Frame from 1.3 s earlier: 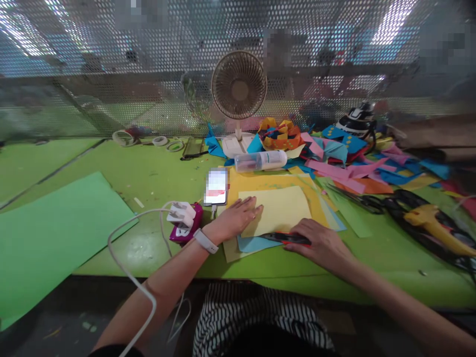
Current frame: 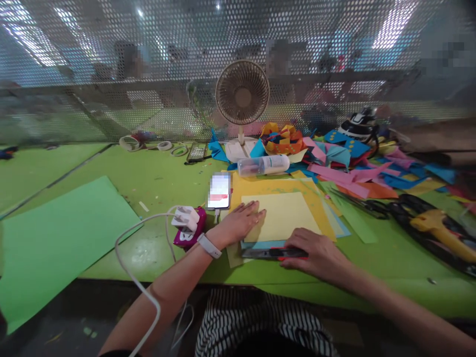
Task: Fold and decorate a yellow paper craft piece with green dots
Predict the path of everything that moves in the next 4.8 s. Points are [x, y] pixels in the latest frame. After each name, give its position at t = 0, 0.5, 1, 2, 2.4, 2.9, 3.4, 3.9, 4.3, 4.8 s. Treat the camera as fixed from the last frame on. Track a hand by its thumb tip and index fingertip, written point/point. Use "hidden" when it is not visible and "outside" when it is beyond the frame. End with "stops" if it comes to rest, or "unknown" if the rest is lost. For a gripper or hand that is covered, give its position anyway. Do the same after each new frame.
red and black utility knife: [281, 254] [353, 220] [369, 228] stops
left hand: [255, 221]/[264, 212] [257, 219]/[267, 209] [271, 231]/[279, 217] [277, 225]/[287, 211] [286, 246]/[288, 214] [283, 244]/[286, 214] [290, 253]/[286, 216] [291, 256]/[284, 218] [289, 253]/[285, 218] [286, 247]/[286, 215]
right hand: [285, 259]/[288, 250] [350, 227]/[352, 215] [314, 241]/[302, 232] [292, 209]/[297, 214] [300, 221]/[296, 205] [301, 212]/[295, 203] [301, 212]/[296, 208] [304, 217]/[300, 214] [303, 214]/[299, 211] [305, 258]/[287, 218]

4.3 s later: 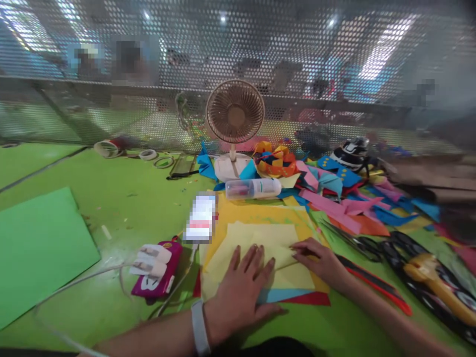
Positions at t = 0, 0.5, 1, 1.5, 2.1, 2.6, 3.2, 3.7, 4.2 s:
pale yellow paper sheet: [260, 252] [267, 248] [265, 245] [267, 243] [266, 246] [265, 248] [265, 249] [267, 253] [265, 255]
left hand: [279, 314]/[276, 261] [275, 302]/[277, 258] [269, 292]/[273, 252] [270, 292]/[273, 252] [270, 295]/[272, 254] [273, 302]/[275, 255] [277, 321]/[281, 261] [264, 324]/[270, 266] [233, 341]/[244, 277]
right hand: [296, 256]/[291, 249] [298, 322]/[278, 263] [291, 309]/[278, 259] [294, 315]/[279, 260] [295, 322]/[278, 265] [294, 327]/[279, 264] [298, 329]/[282, 265] [304, 326]/[291, 268] [310, 314]/[304, 265]

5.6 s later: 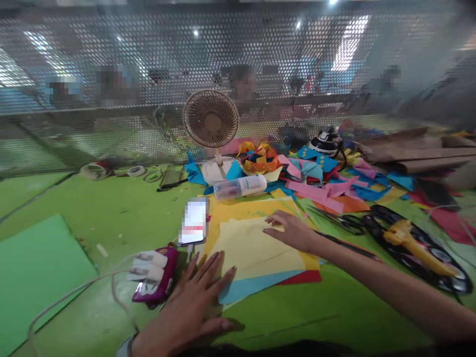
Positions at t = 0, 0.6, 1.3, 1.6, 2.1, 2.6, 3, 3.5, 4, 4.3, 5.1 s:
pale yellow paper sheet: [259, 244] [252, 245] [254, 246] [257, 242] [247, 222] [260, 249] [261, 245] [258, 237] [259, 234] stops
left hand: [228, 328]/[235, 271] [230, 334]/[235, 273] [231, 338]/[236, 274] [223, 340]/[229, 276] [238, 246]/[237, 228] [235, 259]/[247, 255] [241, 278]/[244, 274] [238, 254]/[245, 238] [259, 297]/[264, 253] [258, 297]/[264, 253] [257, 292]/[265, 253]
right hand: [266, 231]/[267, 224] [245, 233]/[250, 223] [247, 232]/[253, 231] [255, 229]/[264, 230] [275, 216]/[276, 218] [283, 245]/[274, 249] [288, 259]/[278, 254] [268, 232]/[277, 237] [269, 234]/[274, 233] [274, 227]/[273, 221] [277, 303]/[267, 252]

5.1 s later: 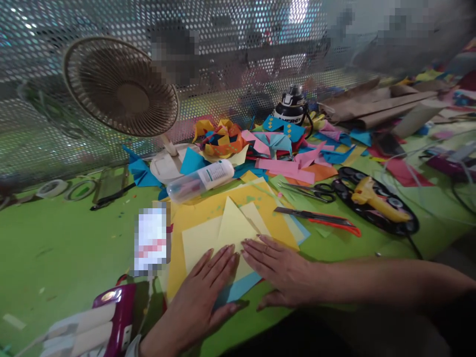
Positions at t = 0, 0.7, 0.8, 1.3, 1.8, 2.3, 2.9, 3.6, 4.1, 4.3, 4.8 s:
left hand: [239, 305]/[240, 259] [237, 305]/[240, 260] [237, 305]/[240, 260] [238, 304]/[239, 259] [236, 302]/[239, 258] [235, 304]/[237, 256] [226, 305]/[225, 254] unknown
right hand: [261, 312]/[244, 256] [259, 301]/[246, 252] [258, 300]/[246, 252] [258, 301]/[246, 254] [256, 297]/[243, 246] [256, 296]/[244, 245] [258, 296]/[244, 250] [262, 288]/[251, 243] [237, 266]/[250, 259] [236, 268]/[252, 255] [253, 246]/[265, 236]

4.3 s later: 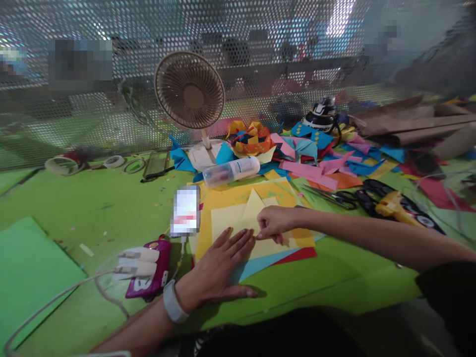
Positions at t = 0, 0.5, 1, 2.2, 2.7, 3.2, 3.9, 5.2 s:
red and black utility knife: hidden hidden hidden hidden [329, 218] [327, 216] [286, 206] [288, 225]
right hand: [255, 243]/[269, 238] [272, 228]/[283, 223] [266, 240]/[277, 233] [258, 236]/[270, 231] [328, 214]/[332, 205] [326, 222]/[328, 216] [287, 208]/[281, 203] [291, 230]/[279, 220]

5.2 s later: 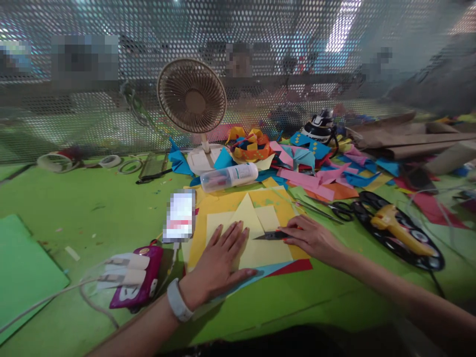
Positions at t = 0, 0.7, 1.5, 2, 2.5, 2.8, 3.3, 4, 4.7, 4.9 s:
red and black utility knife: [284, 235] [289, 232] [278, 234] [274, 237] [268, 241] [267, 242] [273, 237] [274, 240] stops
right hand: [287, 240]/[276, 230] [297, 237]/[288, 229] [279, 239]/[270, 230] [276, 242]/[267, 233] [270, 245]/[263, 237] [271, 246]/[263, 237] [275, 240]/[270, 236] [277, 244]/[269, 239] stops

